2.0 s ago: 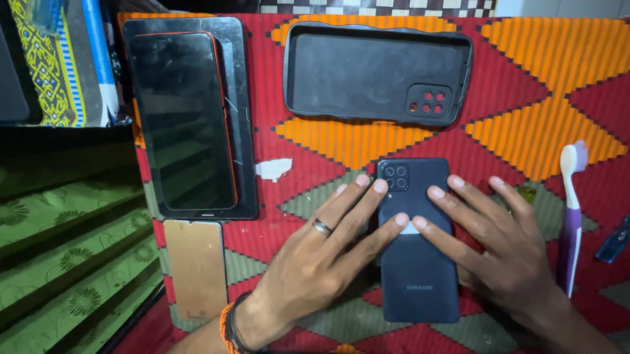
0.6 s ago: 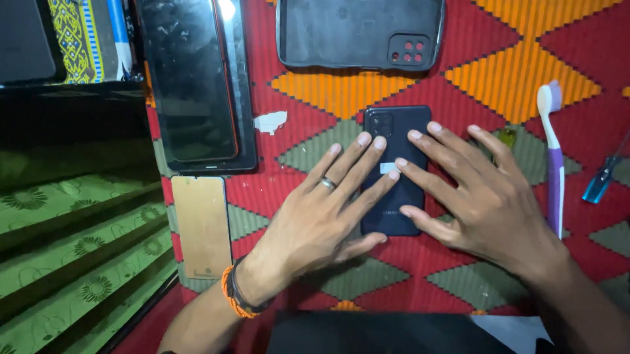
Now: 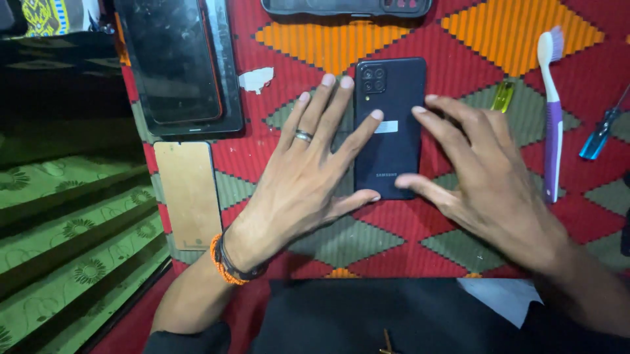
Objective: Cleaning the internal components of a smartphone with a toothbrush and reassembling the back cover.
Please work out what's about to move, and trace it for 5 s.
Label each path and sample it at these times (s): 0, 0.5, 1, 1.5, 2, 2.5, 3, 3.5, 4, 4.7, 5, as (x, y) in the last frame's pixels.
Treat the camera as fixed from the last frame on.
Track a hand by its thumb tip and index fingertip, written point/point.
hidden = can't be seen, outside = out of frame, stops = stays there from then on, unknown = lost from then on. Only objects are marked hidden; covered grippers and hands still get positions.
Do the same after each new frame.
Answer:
dark blue Samsung smartphone: (389, 129) (390, 134) (392, 135) (391, 137) (393, 138) (410, 146) (395, 168) (387, 198) (404, 219) (411, 168) (376, 128)
left hand: (381, 195)/(384, 114) (379, 196)/(387, 118) (380, 196)/(386, 120) (380, 197)/(382, 118) (380, 201)/(380, 120) (373, 170)/(372, 160) (367, 186)/(358, 180) (372, 181)/(367, 166) (384, 192)/(381, 182) (391, 178)/(385, 177) (372, 142)/(369, 138)
right hand: (405, 178)/(423, 111) (425, 166)/(425, 107) (455, 154)/(446, 96) (454, 169)/(451, 104) (430, 157)/(425, 126) (432, 163)/(446, 138) (437, 148)/(427, 128) (429, 173)/(420, 175) (413, 186)/(408, 186) (473, 114)/(436, 79) (388, 185)/(382, 155)

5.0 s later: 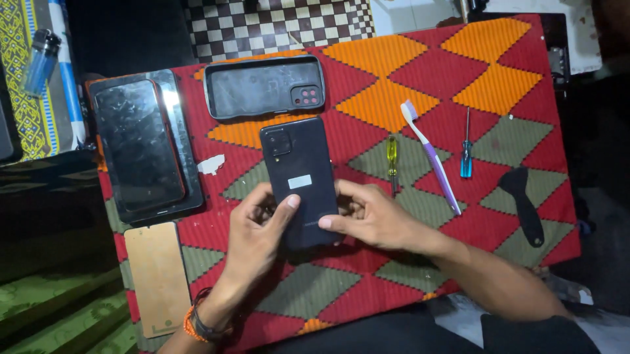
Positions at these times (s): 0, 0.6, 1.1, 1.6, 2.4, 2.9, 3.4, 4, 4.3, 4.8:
dark blue Samsung smartphone: (301, 183) (302, 156) (307, 148) (310, 155) (316, 187) (320, 202) (321, 210) (322, 219) stops
left hand: (299, 193)/(298, 191) (303, 203)/(303, 208) (315, 211)/(310, 231) (300, 199)/(309, 202) (297, 203)/(303, 203) (299, 203)/(301, 206) (301, 201)/(305, 207) (299, 204)/(305, 199) (302, 202)/(310, 199) (299, 202)/(310, 201)
right hand: (321, 223)/(312, 203) (330, 203)/(318, 181) (333, 201)/(329, 210) (335, 205)/(331, 217) (338, 193)/(329, 204) (339, 184)/(346, 205) (339, 182)/(343, 194) (334, 189)/(336, 200) (335, 184)/(334, 199) (340, 187)/(341, 201)

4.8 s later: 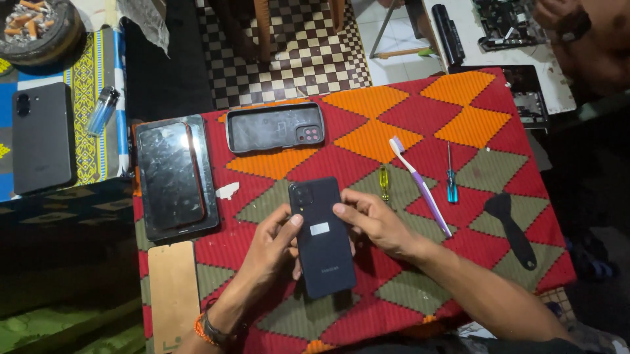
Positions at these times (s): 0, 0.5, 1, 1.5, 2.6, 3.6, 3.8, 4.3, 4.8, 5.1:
left hand: (301, 220)/(311, 220) (301, 216)/(308, 222) (295, 215)/(304, 219) (298, 217)/(307, 224) (294, 215)/(298, 210) (299, 215)/(300, 212) (301, 216)/(304, 210) (305, 219)/(305, 214) stops
right hand: (336, 206)/(338, 220) (345, 197)/(330, 208) (331, 209)/(326, 219) (338, 213)/(321, 211) (333, 205)/(322, 192) (341, 206)/(333, 181) (342, 207)/(334, 171) (347, 190)/(330, 181) (406, 119)/(400, 124) (340, 208)/(339, 191)

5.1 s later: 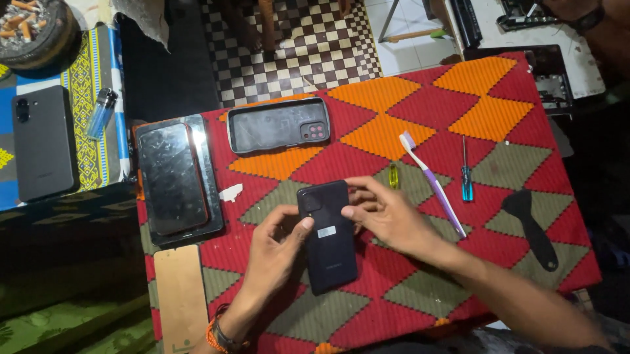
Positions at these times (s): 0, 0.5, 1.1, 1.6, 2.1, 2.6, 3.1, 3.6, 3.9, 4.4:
dark blue Samsung smartphone: (328, 236) (327, 237) (334, 248) (348, 214) (327, 230) (335, 221) (324, 230) (330, 227) stops
phone screen panel with gold backing: (181, 299) (181, 299) (181, 299) (181, 299) (181, 299) (181, 299) (181, 299) (180, 279) (183, 280) (128, 290)
left hand: (310, 221)/(313, 216) (307, 219)/(310, 221) (309, 222)/(310, 226) (333, 244)/(330, 213) (329, 250)/(352, 223) (345, 262)/(296, 205) (342, 288)/(318, 229) (196, 296)/(165, 275) (202, 289)/(166, 273) (135, 310)/(128, 308)
right hand: (345, 211)/(345, 192) (351, 198)/(336, 179) (341, 211)/(333, 196) (372, 180)/(374, 168) (353, 213)/(352, 178) (353, 216)/(353, 194) (341, 224)/(343, 198) (343, 230)/(344, 188) (347, 229)/(344, 190) (377, 234)/(369, 212)

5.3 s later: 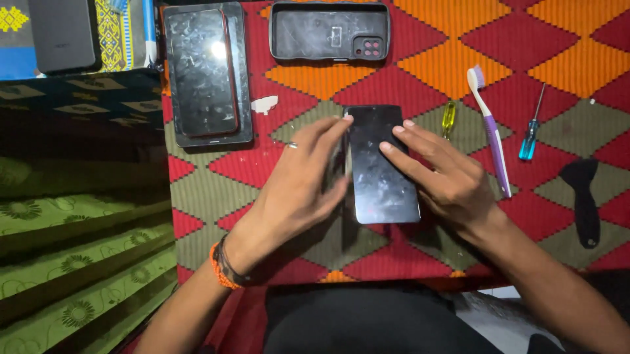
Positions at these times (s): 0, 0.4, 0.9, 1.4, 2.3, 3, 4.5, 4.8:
dark blue Samsung smartphone: (374, 162) (374, 162) hidden hidden (369, 165) (356, 123) (370, 139) (371, 138)
phone screen panel with gold backing: (382, 165) (375, 162) (371, 161) (368, 162) (369, 164) (356, 122) (370, 138) (371, 137)
left hand: (350, 184)/(350, 121) (357, 218)/(358, 137) (367, 224)/(353, 134) (360, 226)/(353, 142) (361, 223)/(354, 145) (357, 142)/(355, 119) (352, 147)/(356, 141) (358, 149)/(362, 134)
right hand: (410, 159)/(385, 144) (398, 157)/(379, 146) (405, 167)/(376, 145) (395, 172)/(374, 150) (384, 135)/(382, 99) (377, 152)/(372, 114) (384, 145)/(371, 130) (389, 149)/(386, 152)

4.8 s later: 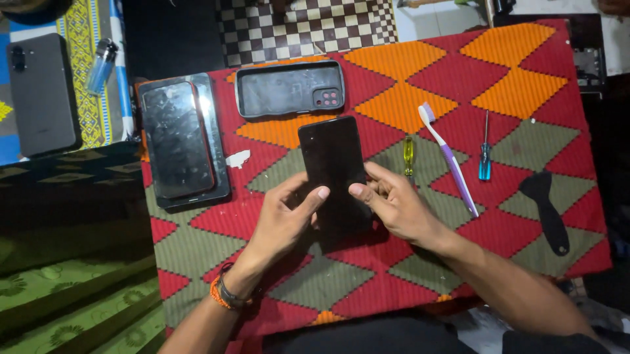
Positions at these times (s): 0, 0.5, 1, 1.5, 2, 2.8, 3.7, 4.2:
dark blue Samsung smartphone: (337, 179) (319, 165) (336, 149) (338, 149) (326, 164) (334, 186) (337, 205) (347, 212)
phone screen panel with gold backing: (337, 178) (319, 164) (336, 148) (338, 147) (326, 162) (334, 186) (337, 204) (347, 212)
left hand: (326, 191)/(328, 177) (318, 180)/(315, 149) (334, 202)/(336, 181) (330, 200)/(337, 180) (326, 194)/(328, 185) (325, 195)/(332, 187) (319, 185)/(327, 179) (329, 199)/(339, 173)
right hand: (353, 188)/(352, 191) (339, 212)/(331, 202) (350, 196)/(344, 186) (351, 192)/(347, 193) (349, 196)/(346, 209) (357, 187)/(366, 207) (355, 193)/(358, 211) (356, 177)/(347, 185)

